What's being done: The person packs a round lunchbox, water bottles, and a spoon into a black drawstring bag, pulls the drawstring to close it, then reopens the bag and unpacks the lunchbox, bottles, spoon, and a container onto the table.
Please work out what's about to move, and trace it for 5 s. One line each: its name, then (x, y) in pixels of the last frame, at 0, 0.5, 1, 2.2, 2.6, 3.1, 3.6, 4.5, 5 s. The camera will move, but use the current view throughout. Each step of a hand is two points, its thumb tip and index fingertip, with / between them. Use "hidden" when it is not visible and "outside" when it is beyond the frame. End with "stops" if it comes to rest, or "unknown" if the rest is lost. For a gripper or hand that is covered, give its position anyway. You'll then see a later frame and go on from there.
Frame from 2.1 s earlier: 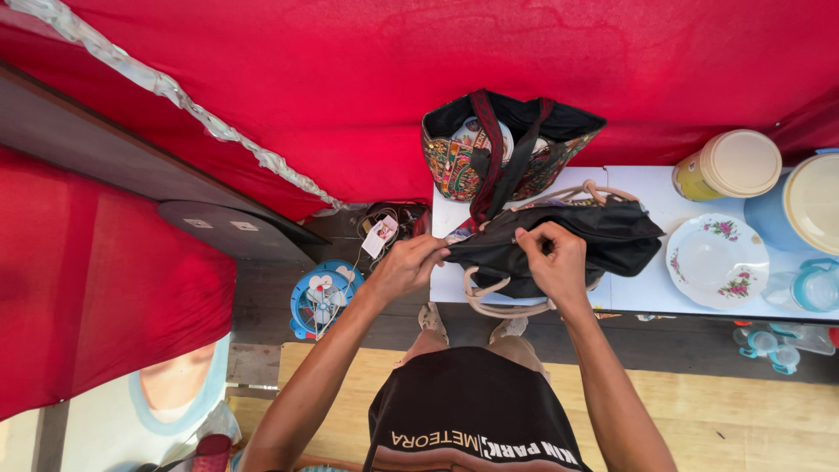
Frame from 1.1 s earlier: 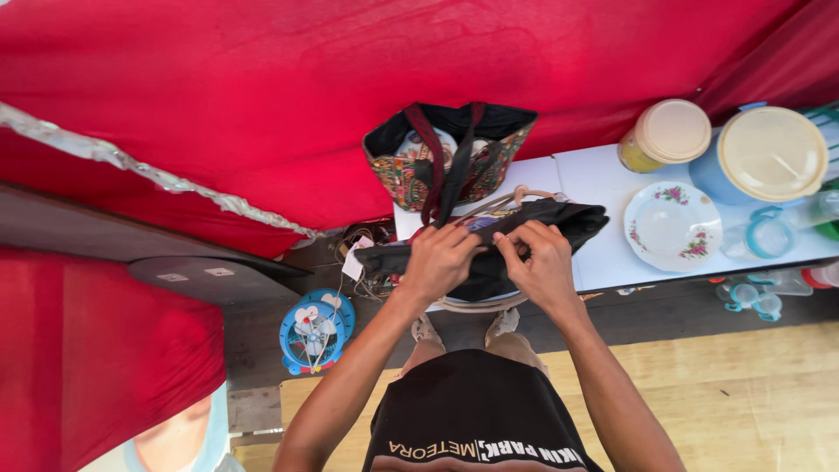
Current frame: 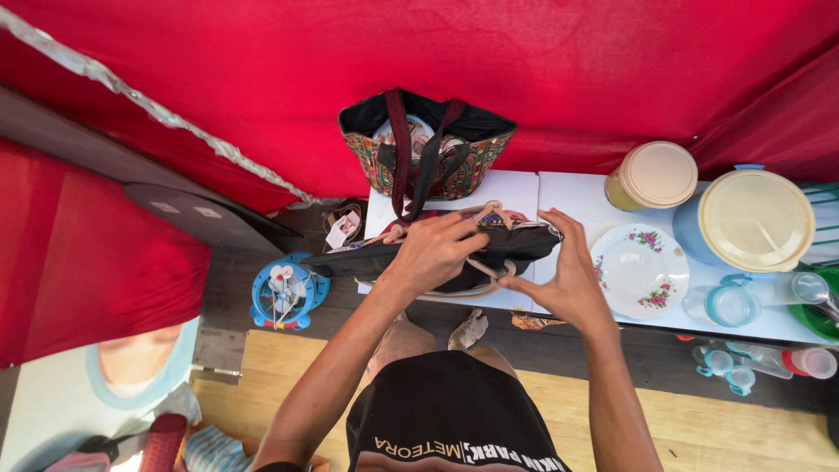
floral bag with black top and rope handles: (446, 256) (451, 249) (434, 243) (429, 249) (421, 251) stops
patterned tote bag with dark straps: (425, 151) (425, 151) (425, 151) (425, 151) (425, 151) (428, 154) (423, 163) (420, 168) (419, 157)
left hand: (469, 249)/(481, 240) (382, 272)/(401, 250) (403, 276)/(409, 241) (396, 296)/(396, 268) (389, 222)/(370, 209) (390, 179)/(377, 178) (403, 197)/(398, 136) (375, 178)/(370, 161) (386, 144)/(365, 130)
right hand: (506, 276)/(549, 220) (511, 253)/(526, 243) (508, 262)/(522, 253) (507, 309)/(505, 283) (491, 209)/(518, 189) (484, 184)/(498, 186) (484, 202)/(477, 159) (475, 202)/(497, 149) (483, 185)/(489, 150)

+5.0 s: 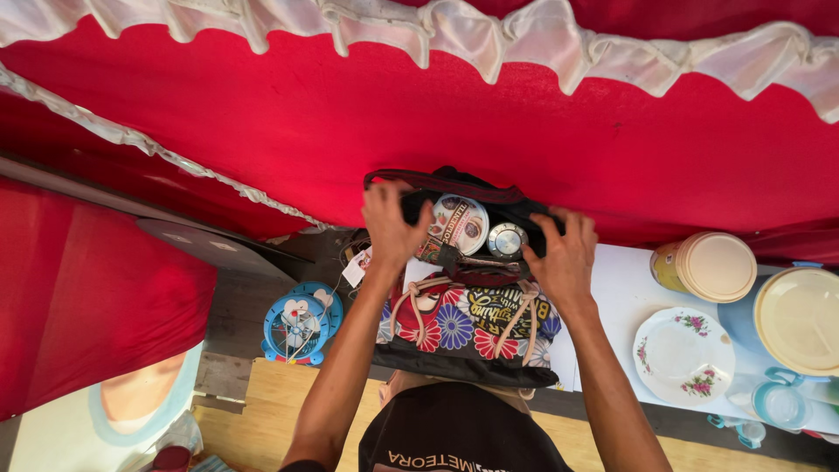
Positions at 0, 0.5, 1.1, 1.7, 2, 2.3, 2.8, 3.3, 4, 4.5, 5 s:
red bottle with silver cap: (506, 241) (499, 251) (497, 245) (521, 235) (549, 250) (560, 280) (574, 352) (634, 468) outside (756, 384) (616, 274)
left hand: (427, 205)/(406, 190) (450, 275)/(462, 216) (454, 274)/(459, 231) (455, 254)/(453, 229) (495, 278)/(490, 215) (508, 280)/(504, 220) (510, 339)/(524, 273) (544, 409)/(570, 358) (710, 471)/(739, 422) (648, 364)/(658, 321) (578, 288)/(570, 248)
right hand: (525, 251)/(535, 218) (504, 275)/(506, 225) (487, 267)/(511, 234) (499, 257)/(534, 217) (515, 266)/(552, 212) (513, 293)/(566, 216) (518, 338)/(572, 296) (564, 426)/(632, 410) outside (678, 372)/(734, 344) (583, 285)/(615, 247)

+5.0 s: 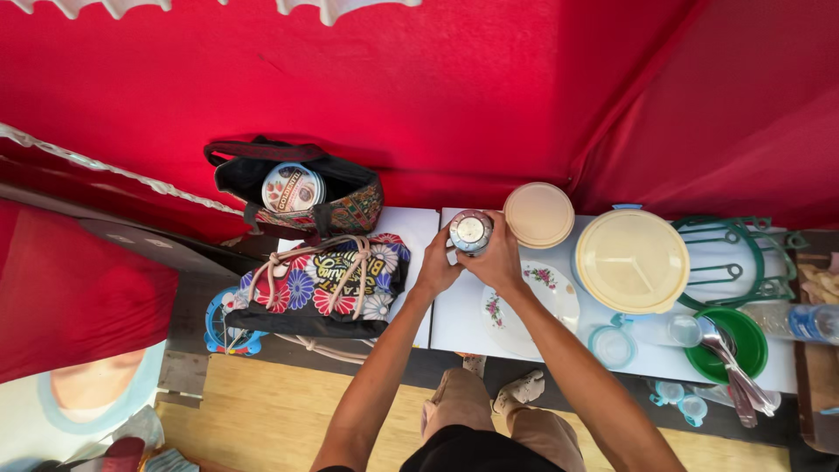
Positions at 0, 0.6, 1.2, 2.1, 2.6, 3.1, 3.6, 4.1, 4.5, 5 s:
patterned tote bag with dark straps: (299, 193) (299, 193) (299, 193) (313, 191) (321, 202) (299, 190) stops
round white Goldenfil tub: (292, 190) (292, 190) (292, 190) (316, 192) (333, 206) (331, 208) (316, 203) (275, 182) (266, 196) (464, 271)
left hand: (468, 259)/(457, 220) (483, 247)/(471, 209) (406, 258)/(397, 246) (322, 208)/(324, 204) (342, 217)/(335, 213) (339, 219)/(334, 206) (338, 200)/(331, 179) (297, 190)/(298, 165) (295, 215)/(298, 172) (451, 265)/(450, 236)
right hand: (460, 252)/(486, 213) (473, 244)/(490, 207) (444, 246)/(453, 214) (355, 190)/(359, 181) (372, 209)/(384, 187) (373, 201)/(386, 193) (367, 189)/(377, 182) (349, 166)/(363, 162) (380, 186)/(393, 184) (515, 270)/(522, 267)

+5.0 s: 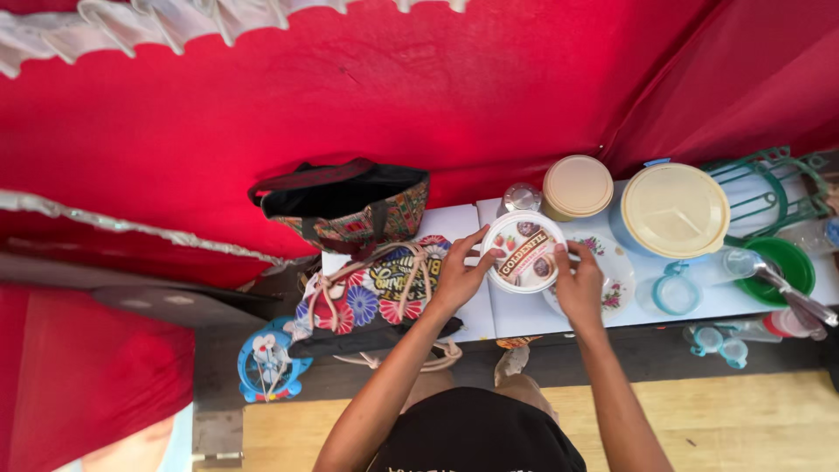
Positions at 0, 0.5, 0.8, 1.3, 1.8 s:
left hand: (497, 254)/(488, 227) (486, 259)/(469, 237) (491, 255)/(467, 231) (502, 293)/(495, 258) (527, 285)/(529, 255)
right hand: (559, 246)/(561, 244) (528, 244)/(531, 245) (525, 238)/(531, 239) (544, 275)/(566, 245) (585, 311)/(613, 273)

